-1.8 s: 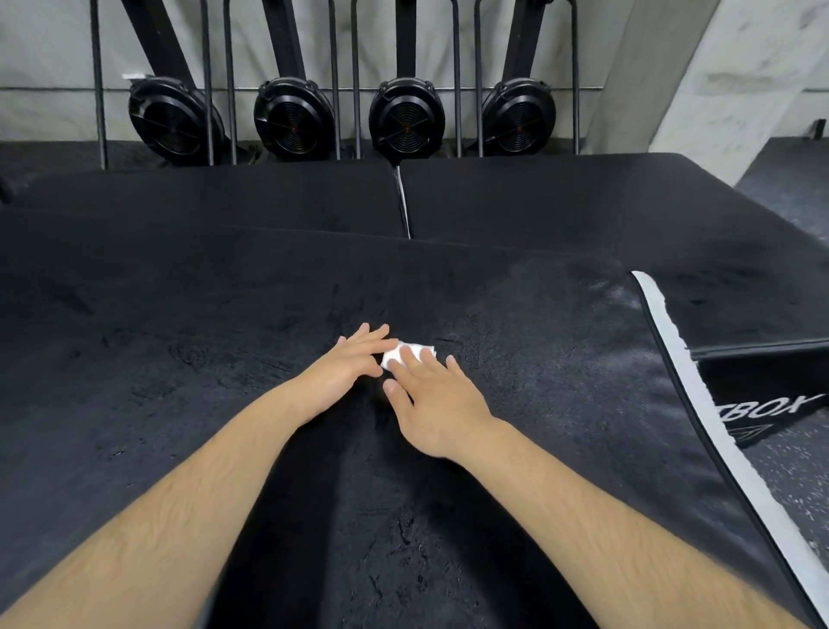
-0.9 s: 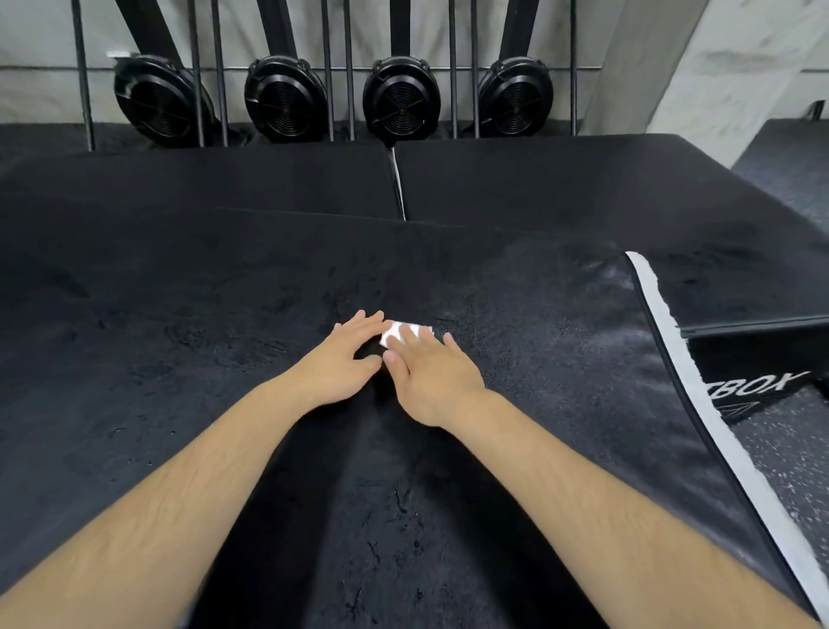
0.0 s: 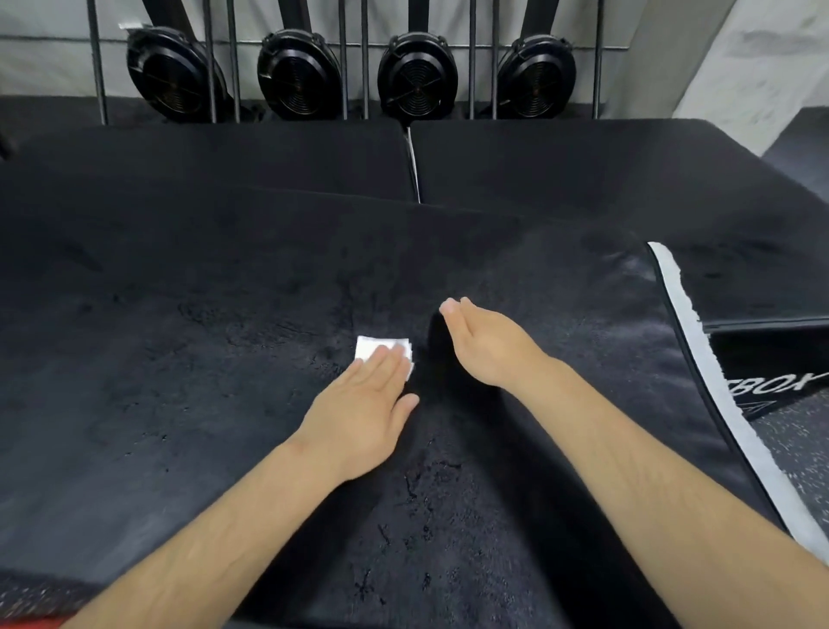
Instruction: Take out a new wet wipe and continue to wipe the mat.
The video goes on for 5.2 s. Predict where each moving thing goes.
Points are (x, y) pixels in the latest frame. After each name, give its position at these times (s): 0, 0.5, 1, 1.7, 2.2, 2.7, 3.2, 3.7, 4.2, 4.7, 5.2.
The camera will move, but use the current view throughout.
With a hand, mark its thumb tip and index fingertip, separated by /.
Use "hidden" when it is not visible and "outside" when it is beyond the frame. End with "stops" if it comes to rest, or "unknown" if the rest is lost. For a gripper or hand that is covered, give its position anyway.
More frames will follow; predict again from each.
folded white wet wipe: (383, 357) (399, 380) (406, 388) (406, 410) (396, 407) (426, 465) (433, 466) (419, 476) (390, 452) (417, 549) (375, 586)
left hand: (413, 393)/(410, 347) (417, 420)/(421, 395) (423, 422)/(433, 396) (420, 451)/(431, 415) (409, 439)/(425, 414) (429, 498)/(454, 474) (436, 495)/(454, 493) (421, 503)/(435, 501) (393, 478)/(404, 479) (407, 572)/(437, 574) (369, 627)/(402, 604)
right hand: (449, 304)/(447, 306) (441, 341)/(435, 300) (443, 342)/(435, 298) (446, 350)/(436, 309) (445, 349)/(436, 305) (447, 347)/(435, 302) (445, 347)/(435, 300) (440, 351)/(434, 305) (417, 431)/(415, 441) (407, 441)/(406, 456) (396, 486)/(397, 501)

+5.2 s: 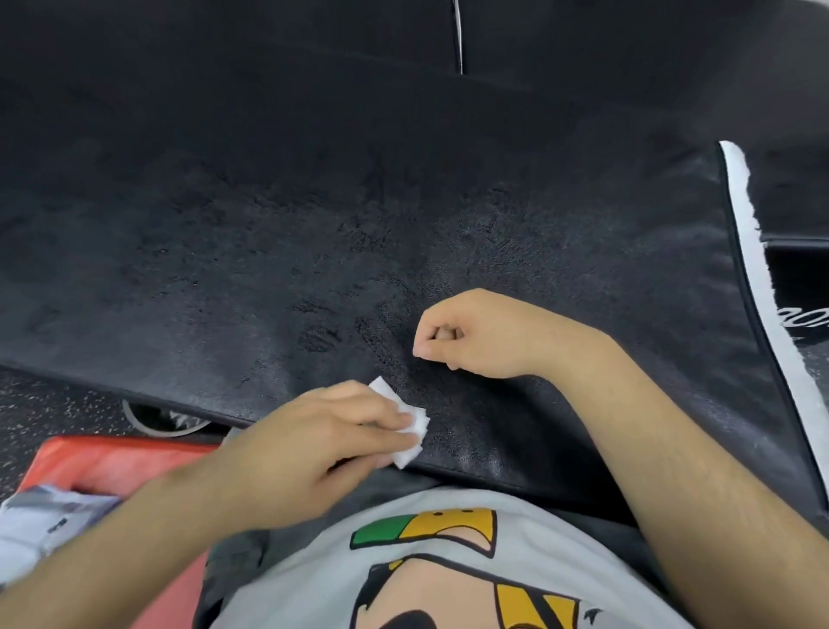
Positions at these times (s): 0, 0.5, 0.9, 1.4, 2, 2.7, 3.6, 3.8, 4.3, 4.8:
folded white wet wipe: (396, 421) (358, 419) (313, 387) (323, 362) (341, 342) (339, 306) (367, 261) (376, 245) (370, 231) (368, 229)
left hand: (389, 450)/(419, 439) (353, 450)/(377, 437) (317, 416)/(343, 399) (334, 387)/(357, 368) (339, 371)/(358, 339) (347, 338)/(356, 313) (369, 295)/(393, 256) (369, 278)/(403, 255) (340, 269)/(333, 205) (341, 272)/(336, 207)
right hand: (420, 344)/(420, 357) (384, 344)/(383, 359) (372, 335)/(374, 350) (378, 318)/(383, 332) (360, 316)/(357, 326) (382, 288)/(377, 299) (385, 280)/(376, 283) (388, 274)/(365, 250) (335, 262)/(355, 257) (336, 257)/(353, 240)

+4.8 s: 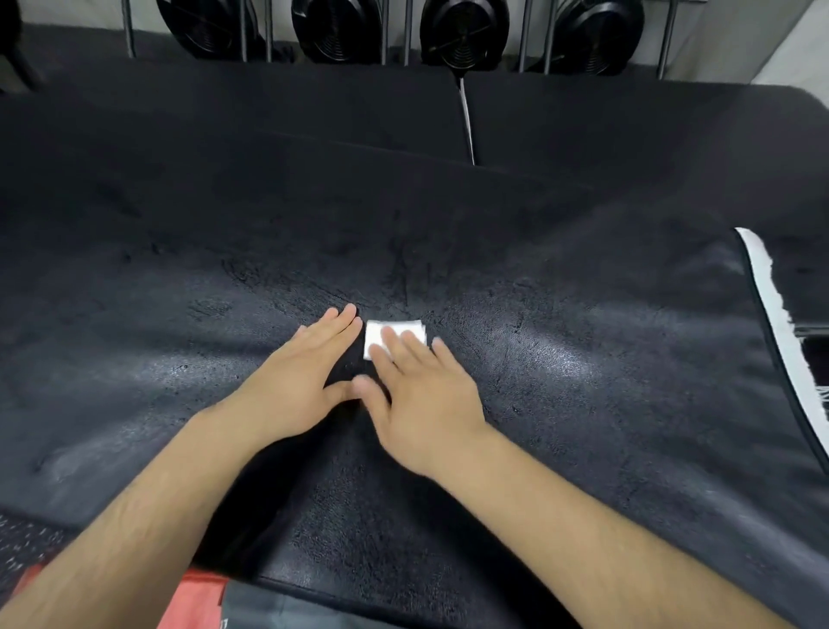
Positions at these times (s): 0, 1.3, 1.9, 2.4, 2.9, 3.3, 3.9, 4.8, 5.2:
folded white wet wipe: (395, 338) (406, 269) (429, 256) (416, 248) (459, 203) (426, 191) (450, 179) (433, 167) (432, 165)
left hand: (366, 382)/(359, 311) (386, 369)/(377, 258) (393, 312)/(390, 224) (385, 306)/(390, 217) (395, 308)/(395, 216) (394, 307)/(392, 214) (396, 310)/(395, 215) (402, 284)/(400, 218) (387, 137)/(367, 107)
right hand: (364, 376)/(377, 344) (388, 298)/(391, 272) (404, 280)/(411, 270) (397, 269)/(399, 252) (444, 217)/(446, 207) (410, 205)/(407, 199) (454, 179)/(447, 178) (435, 183)/(430, 184) (430, 164)/(448, 157)

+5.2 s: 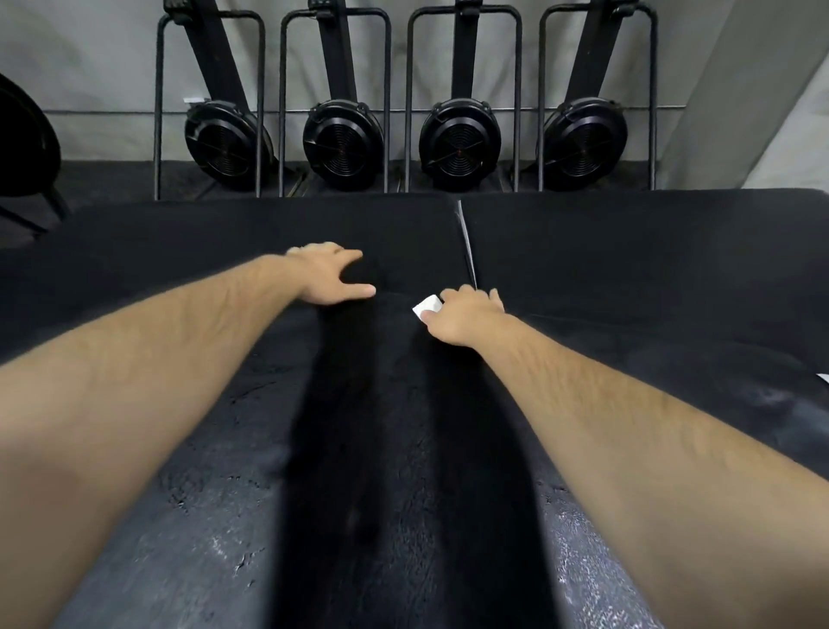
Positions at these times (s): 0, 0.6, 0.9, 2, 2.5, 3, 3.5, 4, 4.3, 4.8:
folded white wet wipe: (430, 309) (475, 299) (538, 324) (492, 326) (524, 327) (486, 354) (535, 339) (530, 391) (549, 388) (495, 395)
black mat with white edge strip: (359, 462) (362, 447) (392, 469) (407, 468) stops
left hand: (377, 287)/(356, 251) (404, 284)/(341, 274) (453, 326)/(391, 304) (451, 333)/(442, 305) (452, 331)/(442, 304) (451, 333)/(443, 305) (450, 330)/(442, 303) (453, 332)/(442, 306) (478, 398)/(468, 357) (463, 434)/(453, 359)
right hand: (428, 310)/(449, 297) (468, 298)/(489, 302) (534, 333)/(539, 313) (468, 338)/(469, 329) (523, 331)/(512, 341) (458, 380)/(463, 355) (522, 354)/(513, 330) (513, 414)/(500, 388) (541, 402)/(524, 377) (485, 426)/(468, 394)

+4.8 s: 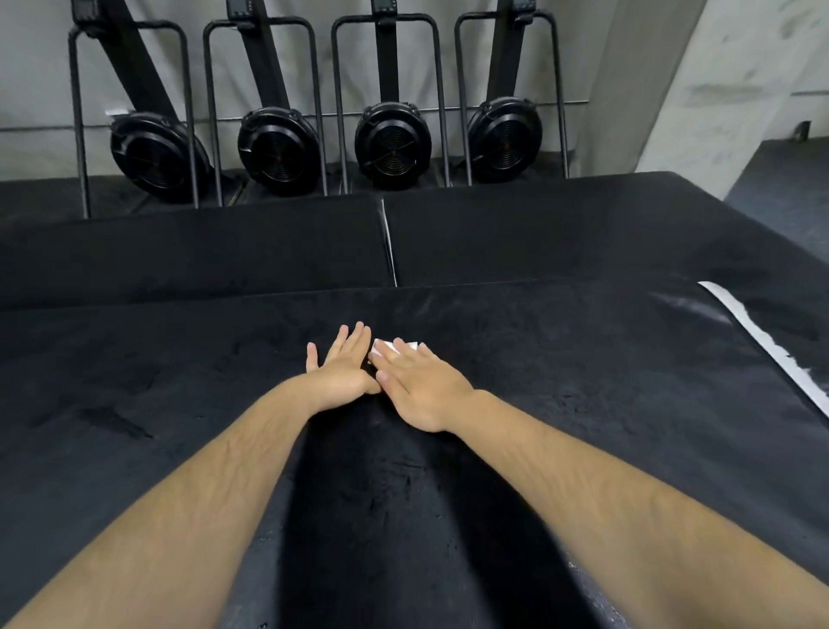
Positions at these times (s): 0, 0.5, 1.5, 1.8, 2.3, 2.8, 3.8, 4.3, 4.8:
folded white wet wipe: (395, 350) (416, 342) (409, 365) (413, 378) (423, 386) (386, 401) (399, 429) (398, 444) (415, 465)
left hand: (375, 384)/(366, 329) (379, 390)/(368, 330) (376, 424)/(371, 358) (373, 426)/(373, 360) (370, 425)/(373, 359) (366, 427)/(375, 360) (368, 431)/(375, 359) (354, 446)/(370, 387) (362, 456)/(374, 396)
right hand: (385, 372)/(377, 353) (409, 356)/(402, 348) (390, 383)/(391, 356) (398, 398)/(396, 371) (398, 406)/(409, 381) (376, 430)/(379, 419) (390, 458)/(391, 443) (395, 463)/(393, 454) (408, 491)/(413, 492)

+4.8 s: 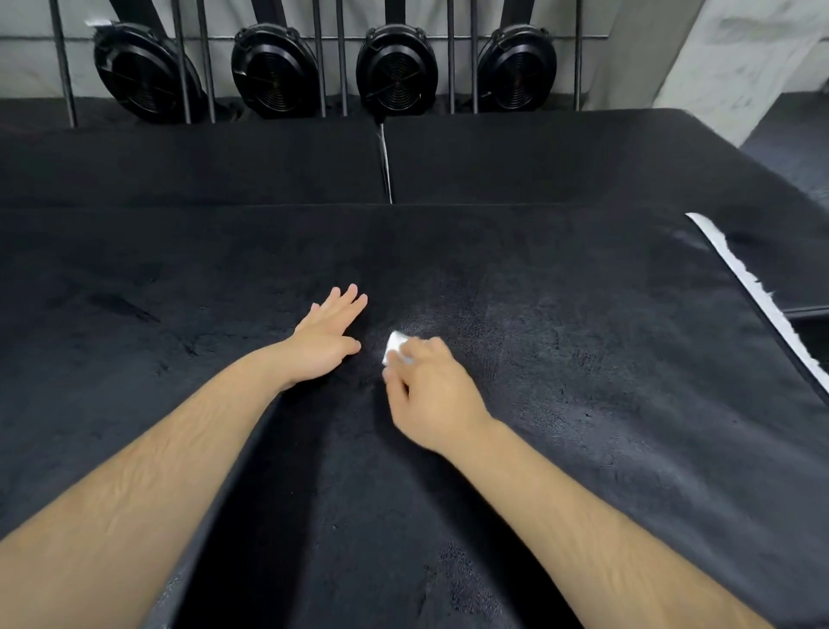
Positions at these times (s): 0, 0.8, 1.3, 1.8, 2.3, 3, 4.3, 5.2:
folded white wet wipe: (399, 348) (364, 373) (404, 328) (376, 400) (393, 367) (397, 393) (380, 415) (402, 436)
left hand: (352, 342)/(365, 293) (344, 353)/(365, 293) (340, 355)/(366, 306) (350, 423)/(360, 367) (351, 424)/(362, 364) (343, 436)/(362, 367) (340, 440)/(360, 366) (333, 447)/(363, 370)
right hand: (392, 366)/(397, 372) (335, 405)/(348, 390) (391, 355)/(388, 338) (356, 436)/(359, 407) (386, 398)/(374, 370) (383, 426)/(376, 404) (366, 443)/(365, 427) (372, 465)/(381, 438)

